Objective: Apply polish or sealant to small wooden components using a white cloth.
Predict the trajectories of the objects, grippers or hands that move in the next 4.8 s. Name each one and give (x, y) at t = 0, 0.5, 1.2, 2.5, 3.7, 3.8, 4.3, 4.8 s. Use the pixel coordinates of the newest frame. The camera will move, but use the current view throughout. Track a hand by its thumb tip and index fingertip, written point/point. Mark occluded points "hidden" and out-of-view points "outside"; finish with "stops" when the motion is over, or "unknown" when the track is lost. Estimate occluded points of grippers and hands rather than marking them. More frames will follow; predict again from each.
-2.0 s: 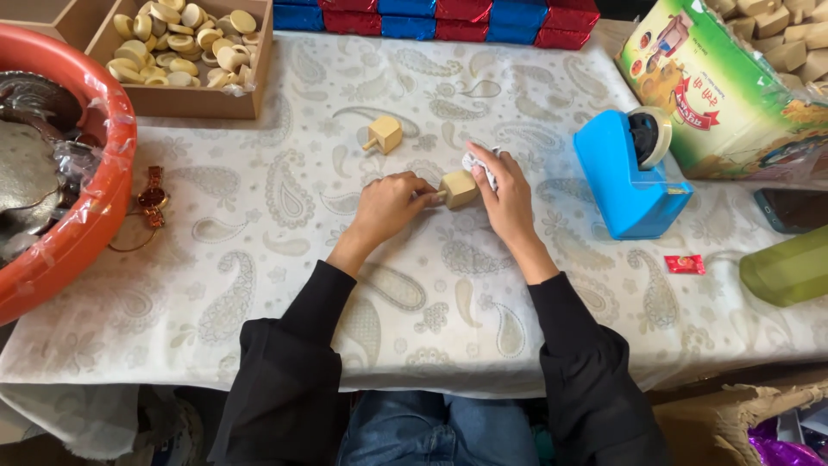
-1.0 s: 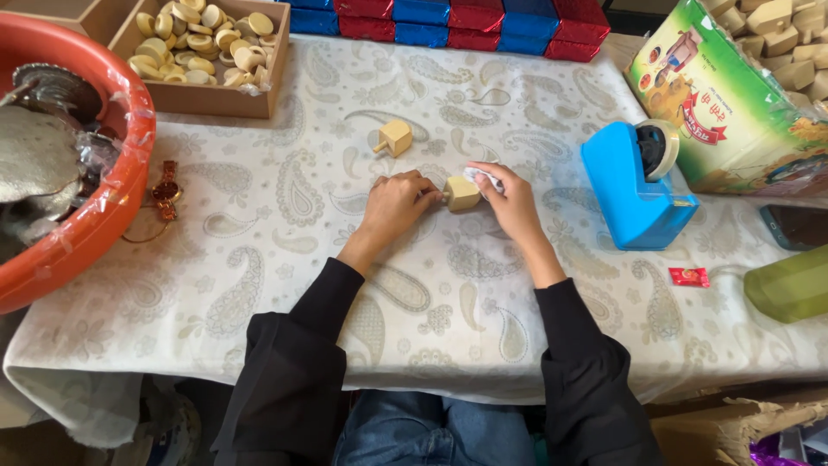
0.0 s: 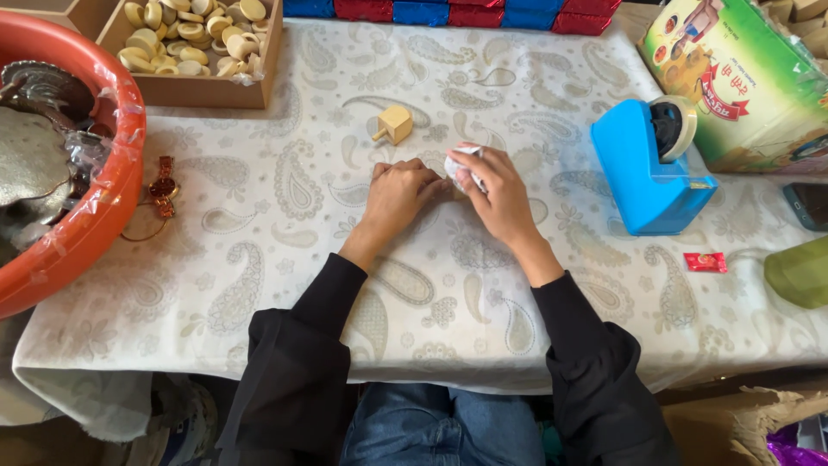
wooden spinning top with stem: (459, 185) (462, 177) (460, 180) (467, 184) (477, 178) (481, 175) (477, 188) (459, 185)
white polishing cloth: (461, 164) (494, 157) (479, 159) (481, 164) (498, 167) (476, 187) (511, 166) (467, 166)
left hand: (444, 186)/(436, 186) (442, 181)/(436, 182) (443, 185)/(436, 185) (445, 187)/(442, 183) (455, 185)/(448, 179) (460, 183)/(451, 177) (458, 190)/(448, 186) (444, 193)/(436, 189)
right hand: (460, 170)/(452, 152) (491, 157)/(486, 143) (479, 161)/(474, 144) (485, 165)/(479, 151) (507, 148)/(487, 139) (501, 150)/(471, 142) (488, 153)/(493, 163) (464, 163)/(453, 155)

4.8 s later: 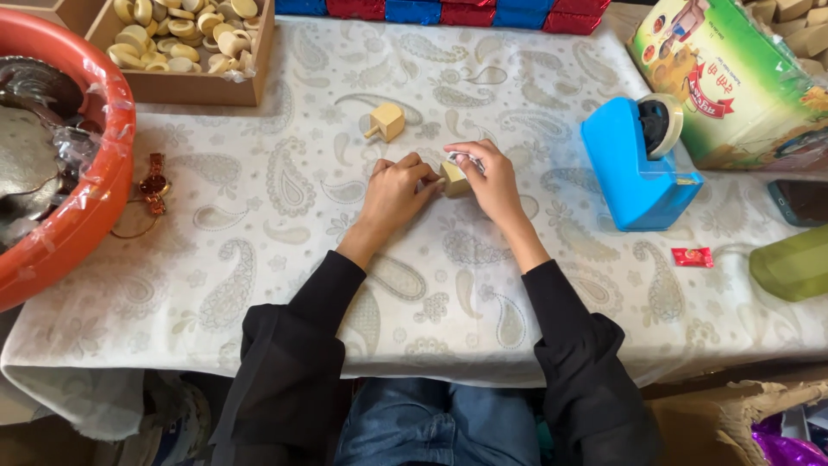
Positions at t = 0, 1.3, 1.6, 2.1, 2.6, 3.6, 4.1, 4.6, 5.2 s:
white polishing cloth: (463, 159) (476, 158) (441, 167) (488, 184) (495, 159) (467, 158) (448, 169) stops
right hand: (461, 156)/(450, 148) (475, 153)/(465, 146) (446, 168)/(437, 159) (497, 144)/(470, 141) (489, 143)/(482, 143) (469, 155)/(459, 149) (454, 165)/(442, 161) stops

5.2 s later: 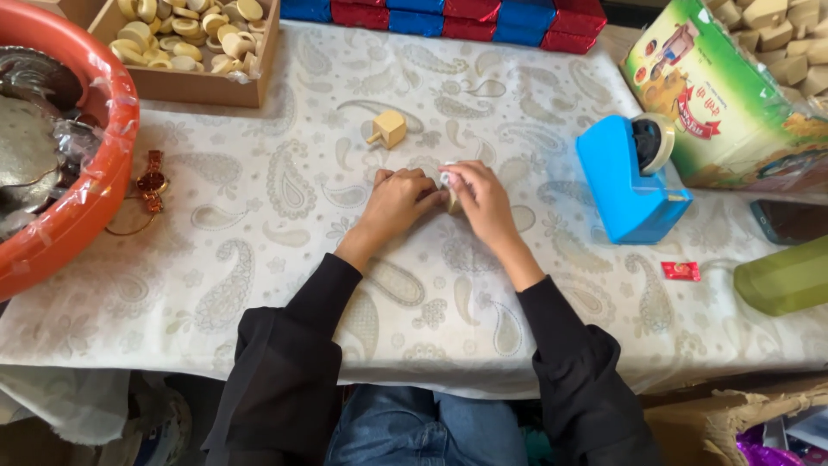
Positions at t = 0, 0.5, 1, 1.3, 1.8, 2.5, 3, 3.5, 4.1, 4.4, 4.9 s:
white polishing cloth: (446, 179) (462, 170) (475, 169) (449, 176) (468, 177) (452, 178) (450, 175) (486, 168) (482, 171) (442, 177) (474, 171)
right hand: (452, 177)/(443, 170) (468, 173)/(457, 158) (479, 164)/(469, 154) (456, 170)/(444, 166) (469, 172)/(460, 165) (453, 181)/(445, 170) (461, 174)/(452, 163) (489, 162)/(482, 150) (483, 164)/(476, 153) (449, 180)/(439, 167) (477, 165)/(468, 151)

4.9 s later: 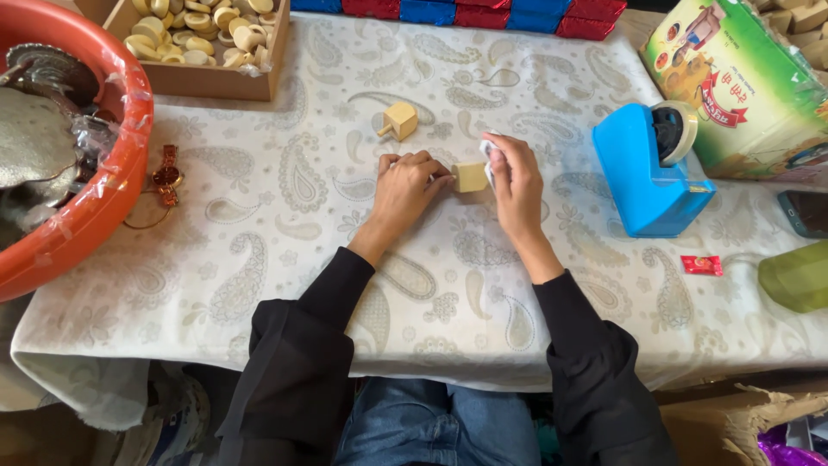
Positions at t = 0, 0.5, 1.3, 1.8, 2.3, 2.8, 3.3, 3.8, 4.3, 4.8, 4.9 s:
white polishing cloth: (489, 158) (493, 159) (496, 156) (483, 160) (457, 165) (499, 155) (490, 160) (481, 157) (449, 161) (494, 157) (489, 160)
right hand: (492, 152)/(483, 137) (491, 153)/(484, 146) (497, 150)/(493, 148) (484, 156)/(474, 147) (463, 165)/(454, 157) (500, 149)/(491, 138) (493, 154)/(484, 146) (483, 153)/(474, 152) (453, 170)/(445, 159) (495, 152)/(488, 147) (492, 151)/(483, 142)

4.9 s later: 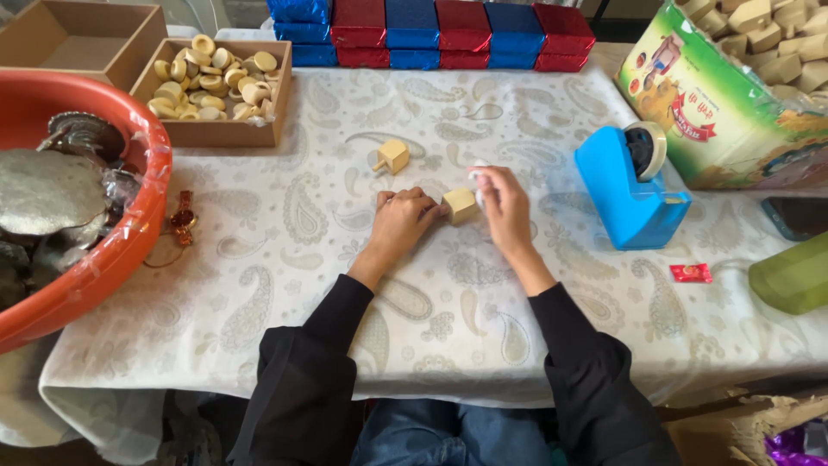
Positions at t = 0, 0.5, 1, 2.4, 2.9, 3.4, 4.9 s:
wooden spinning top with stem: (459, 205) (458, 201) (460, 203) (465, 211) (466, 209) (448, 211) (397, 134)
white polishing cloth: (479, 185) (487, 179) (471, 183) (485, 181) (475, 186) (446, 186) (464, 190)
left hand: (444, 209)/(434, 212) (442, 206)/(434, 209) (446, 212)/(437, 212) (449, 214)/(440, 215) (446, 212)/(439, 214) (442, 214)/(433, 212) (389, 145)/(379, 150)
right hand: (480, 177)/(472, 170) (488, 175)/(480, 170) (473, 182)/(466, 179) (486, 176)/(480, 175) (477, 181)/(470, 184) (451, 188)/(443, 185) (466, 183)/(458, 183)

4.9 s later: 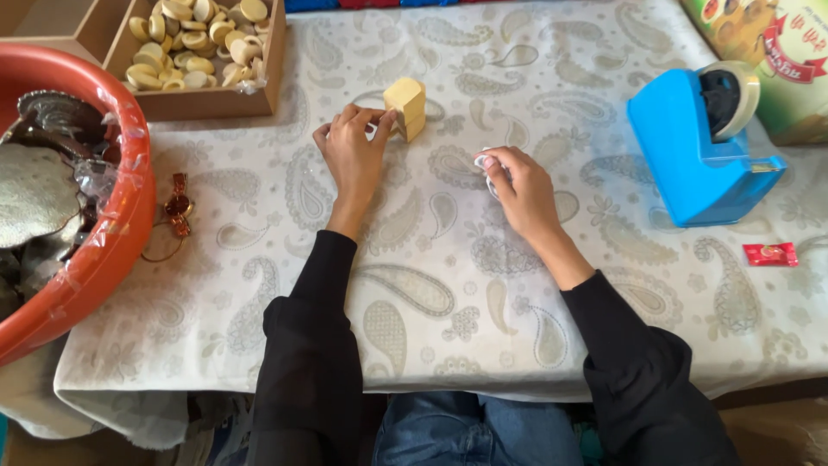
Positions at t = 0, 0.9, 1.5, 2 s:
left hand: (395, 114)/(385, 120) (392, 145)/(369, 111) (418, 156)/(391, 118) (428, 143)/(397, 118)

